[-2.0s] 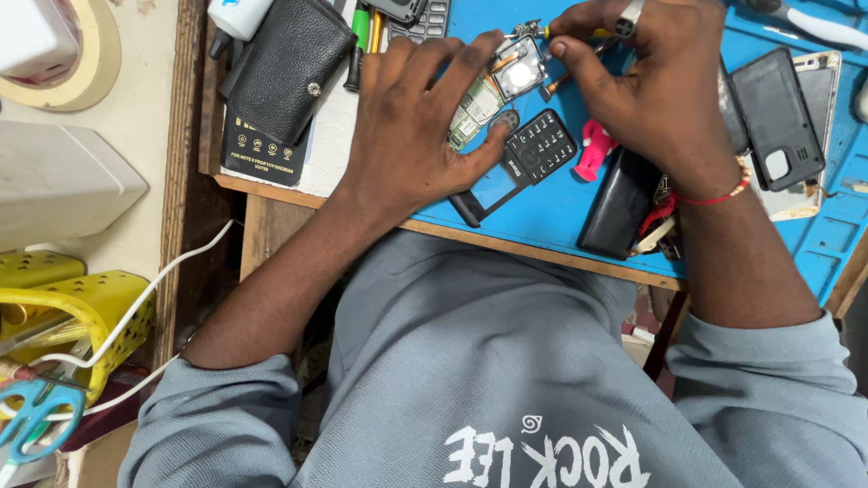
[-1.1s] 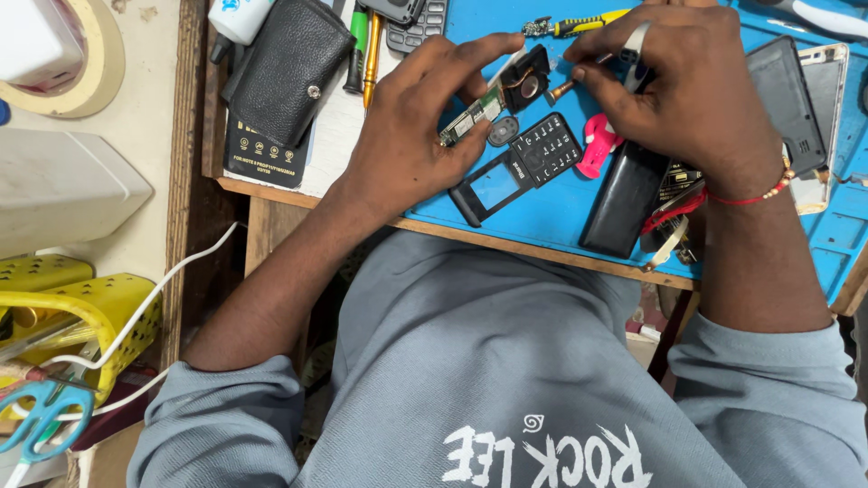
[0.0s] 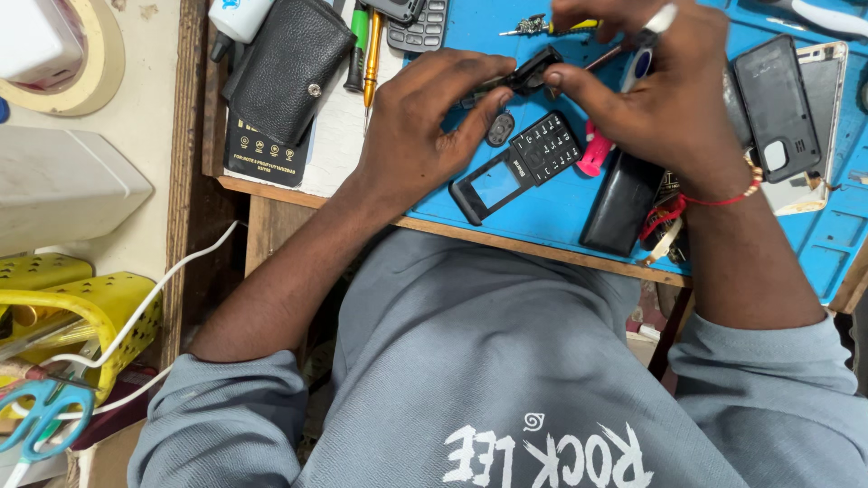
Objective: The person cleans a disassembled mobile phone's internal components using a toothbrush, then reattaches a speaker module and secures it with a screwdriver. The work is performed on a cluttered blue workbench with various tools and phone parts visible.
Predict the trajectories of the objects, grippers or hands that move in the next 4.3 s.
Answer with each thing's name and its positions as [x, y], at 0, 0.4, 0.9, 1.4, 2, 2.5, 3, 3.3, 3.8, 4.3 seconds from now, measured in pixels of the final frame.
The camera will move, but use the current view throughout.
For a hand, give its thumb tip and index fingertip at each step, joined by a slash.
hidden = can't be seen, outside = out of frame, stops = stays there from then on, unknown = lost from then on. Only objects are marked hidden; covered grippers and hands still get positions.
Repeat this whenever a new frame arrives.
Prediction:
green phone circuit board with black speaker housing: [506, 81] [471, 58] [479, 60] [495, 69] [504, 83] [498, 77] [505, 83] [504, 79] [500, 80] [506, 87]
small black oval speaker: [500, 129] [497, 103] [503, 91] [521, 87] [535, 54] [549, 36] [536, 45] [531, 47] [510, 78] [531, 69]
left hand: [507, 99]/[508, 66] [483, 62]/[476, 20] [468, 51]/[466, 10] [486, 63]/[483, 14] [495, 79]/[495, 33] [485, 68]/[483, 15] [502, 79]/[498, 24] [501, 77]/[500, 27] [500, 80]/[497, 31] [506, 95]/[500, 50]
right hand: [566, 79]/[571, 37] [560, 81]/[581, 70] [505, 103]/[557, 72] [529, 107]/[535, 73] [555, 54]/[552, 60] [575, 37]/[565, 44] [567, 51]/[562, 51] [559, 61]/[562, 56] [523, 112]/[537, 95] [528, 83]/[559, 52]

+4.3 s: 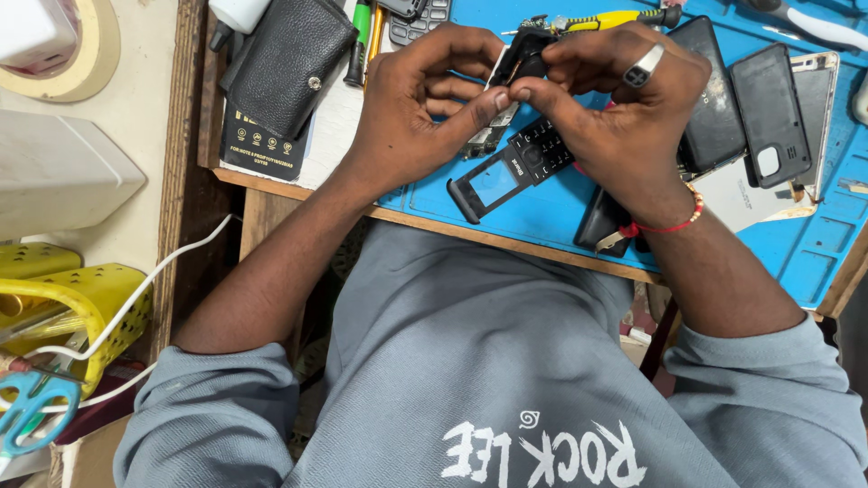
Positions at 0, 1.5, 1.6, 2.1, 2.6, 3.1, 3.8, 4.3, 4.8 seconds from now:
green phone circuit board with black speaker housing: [505, 88] [499, 90] [489, 84] [466, 81] [461, 66] [460, 71] [479, 89] [451, 97] [469, 65]
small black oval speaker: [530, 70] [522, 67] [505, 48] [480, 40] [461, 6] [460, 8] [490, 35] [457, 42] [455, 12]
black phone front casing with keypad: [514, 167] [514, 167] [514, 167] [518, 167] [522, 171] [544, 119] [526, 155] stops
pink and blue toothbrush: [595, 144] [595, 144] [595, 144] [595, 144] [595, 144] [595, 144] [595, 144] [595, 144] [625, 98]
left hand: [504, 97]/[499, 51] [514, 91]/[513, 56] [499, 74]/[496, 49] [472, 55]/[478, 35] [459, 29]/[468, 31] [455, 33]/[463, 35] [492, 45]/[487, 48] [462, 50]/[447, 61] [461, 30]/[454, 28]
right hand: [527, 85]/[558, 55] [533, 74]/[551, 37] [533, 98]/[558, 41] [529, 197]/[529, 133] [537, 201]/[516, 148] [570, 118]/[555, 65] outside [668, 15]/outside [612, 113]/[673, 112]

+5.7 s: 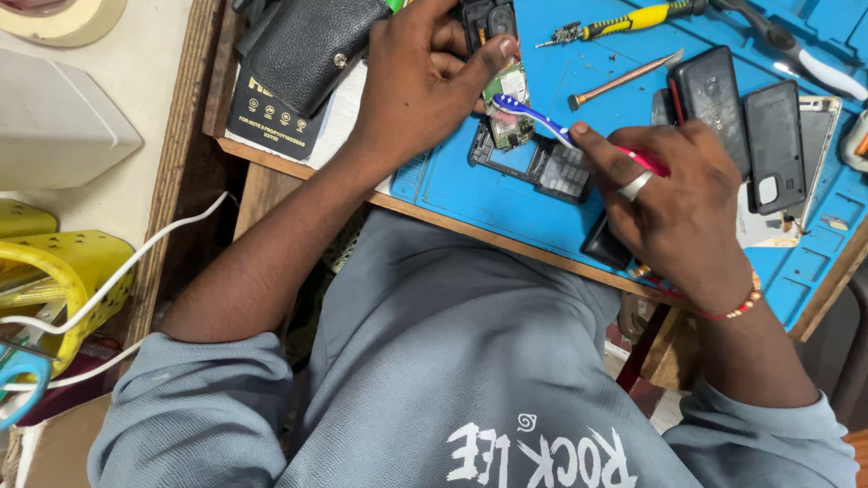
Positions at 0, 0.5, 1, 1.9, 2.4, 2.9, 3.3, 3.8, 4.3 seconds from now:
small black oval speaker: [500, 22] [504, 37] [507, 38] [512, 37] [512, 41] [513, 41] [508, 41] stops
pink and blue toothbrush: [580, 141] [586, 135] [580, 141] [622, 144] [612, 134] [619, 116] [601, 131] [619, 124] [577, 131]
left hand: [506, 44]/outside [497, 69]/outside [501, 73]/outside [496, 75]/outside stops
right hand: [602, 171]/[576, 130] [612, 171]/[578, 133] [612, 171]/[570, 138] [636, 170]/[600, 144] [646, 157]/[603, 134] [653, 143]/[611, 127] [631, 149]/[597, 134] [644, 147]/[610, 132] [620, 147]/[585, 132]

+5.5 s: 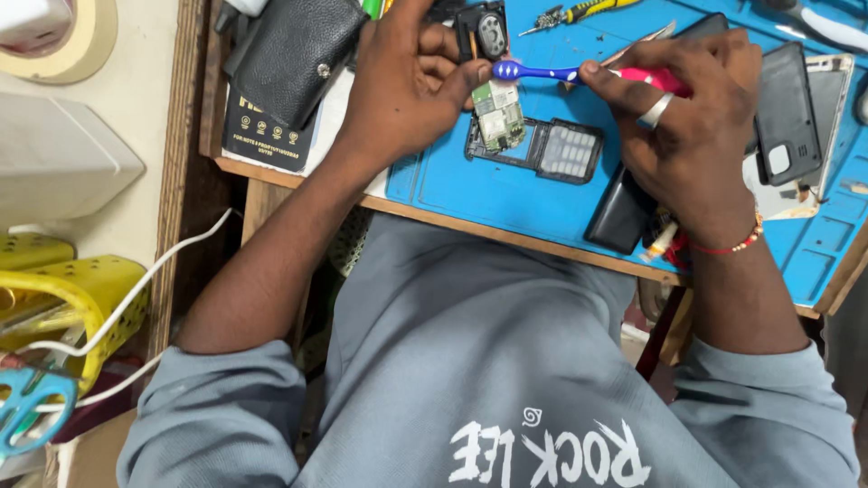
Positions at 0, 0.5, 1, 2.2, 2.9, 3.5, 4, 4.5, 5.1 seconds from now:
green phone circuit board with black speaker housing: [492, 81] [488, 82] [493, 81] [486, 82] [481, 82] [507, 32] outside outside outside
small black oval speaker: [491, 34] [489, 36] [501, 37] [487, 44] [485, 46] outside outside outside outside
pink and blue toothbrush: [591, 76] [599, 75] [573, 86] [579, 115] [562, 111] [721, 39] [737, 41] [739, 52] [776, 149]
left hand: [484, 65]/outside [480, 65]/outside [457, 81]/outside [463, 90]/outside [461, 92]/outside [488, 46]/outside outside outside outside
right hand: [641, 101]/[599, 82] [644, 111]/[597, 87] [630, 117]/[577, 94] [598, 125]/[573, 110] [598, 125]/[564, 108] [698, 60]/[729, 28] [720, 85]/[759, 33] [717, 106]/[751, 52] [733, 183]/[774, 164]

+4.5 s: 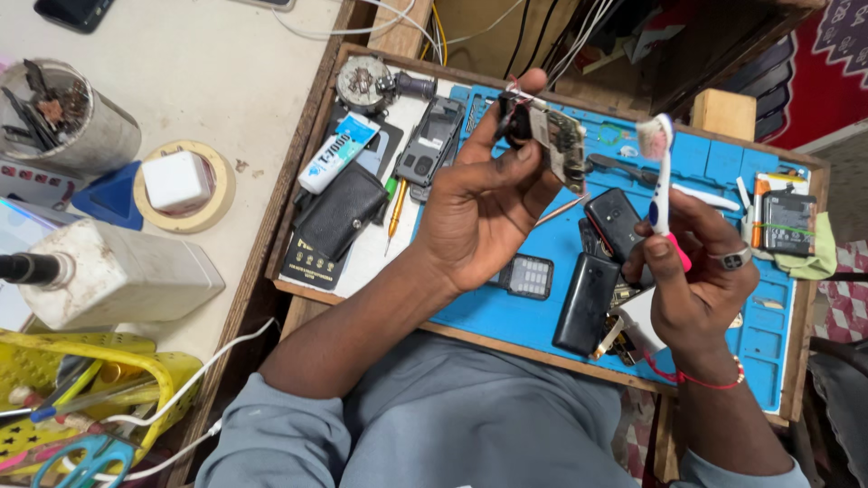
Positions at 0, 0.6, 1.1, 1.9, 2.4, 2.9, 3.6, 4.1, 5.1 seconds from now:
green phone circuit board with black speaker housing: [547, 134] [568, 149] [556, 147] [572, 136] [607, 197] [578, 145] [569, 135] [552, 118] [555, 121]
small black oval speaker: [511, 119] [523, 129] [505, 132] [515, 119] [544, 178] [513, 125] [511, 121] [493, 114] [509, 120]
pink and blue toothbrush: [662, 206] [697, 275] [689, 281] [719, 263] [715, 245] [720, 274] [704, 223] [694, 212] [669, 211]
left hand: [529, 157]/[535, 79] [547, 165]/[553, 94] [541, 169]/[550, 89] [549, 161]/[552, 85] [575, 199]/[573, 105] [548, 173]/[552, 90] [547, 160]/[551, 87] [530, 139]/[513, 61] [538, 137]/[513, 62]
right hand: [657, 243]/[671, 206] [678, 302]/[694, 286] [691, 285]/[683, 287] [714, 283]/[730, 284] [710, 275]/[729, 280] [712, 282]/[728, 285] [703, 253]/[702, 245] [717, 245]/[689, 231] [705, 247]/[676, 228]

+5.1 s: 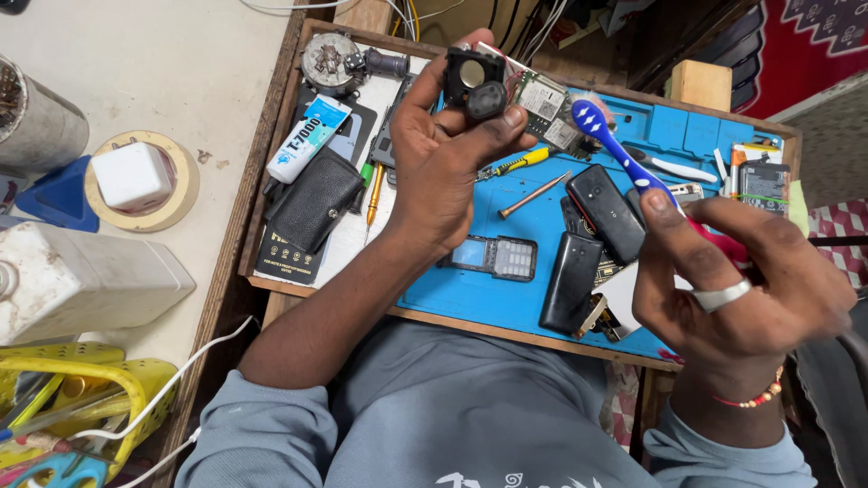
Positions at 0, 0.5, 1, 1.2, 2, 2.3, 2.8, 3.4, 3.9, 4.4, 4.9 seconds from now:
green phone circuit board with black speaker housing: [532, 99] [531, 92] [546, 105] [552, 107] [562, 110] [546, 95] [528, 78] [532, 88] [536, 87] [539, 91] [533, 80]
small black oval speaker: [486, 100] [475, 94] [492, 107] [491, 106] [496, 100] [475, 97] [452, 96] [461, 95] [475, 90] [479, 90] [471, 77]
pink and blue toothbrush: [648, 186] [656, 187] [674, 197] [653, 219] [727, 219] [693, 212] [670, 190] [662, 179] [715, 181] [680, 167] [693, 179]
left hand: [516, 116]/[487, 39] [512, 113]/[482, 29] [526, 129]/[512, 42] [529, 131]/[518, 46] [531, 136]/[529, 57] [516, 122]/[498, 76] [497, 111]/[445, 28] [503, 113]/[465, 44] [516, 112]/[479, 17] [518, 119]/[493, 28] [510, 108]/[492, 31]
right hand: [684, 221]/[656, 202] [694, 220]/[662, 200] [677, 228]/[678, 215] [685, 252]/[676, 239] [702, 252]/[720, 247] [689, 242]/[702, 230] [659, 226]/[690, 217] [653, 196]/[669, 199] [699, 201]/[726, 191] [688, 184]/[688, 187] [692, 188]/[697, 197]

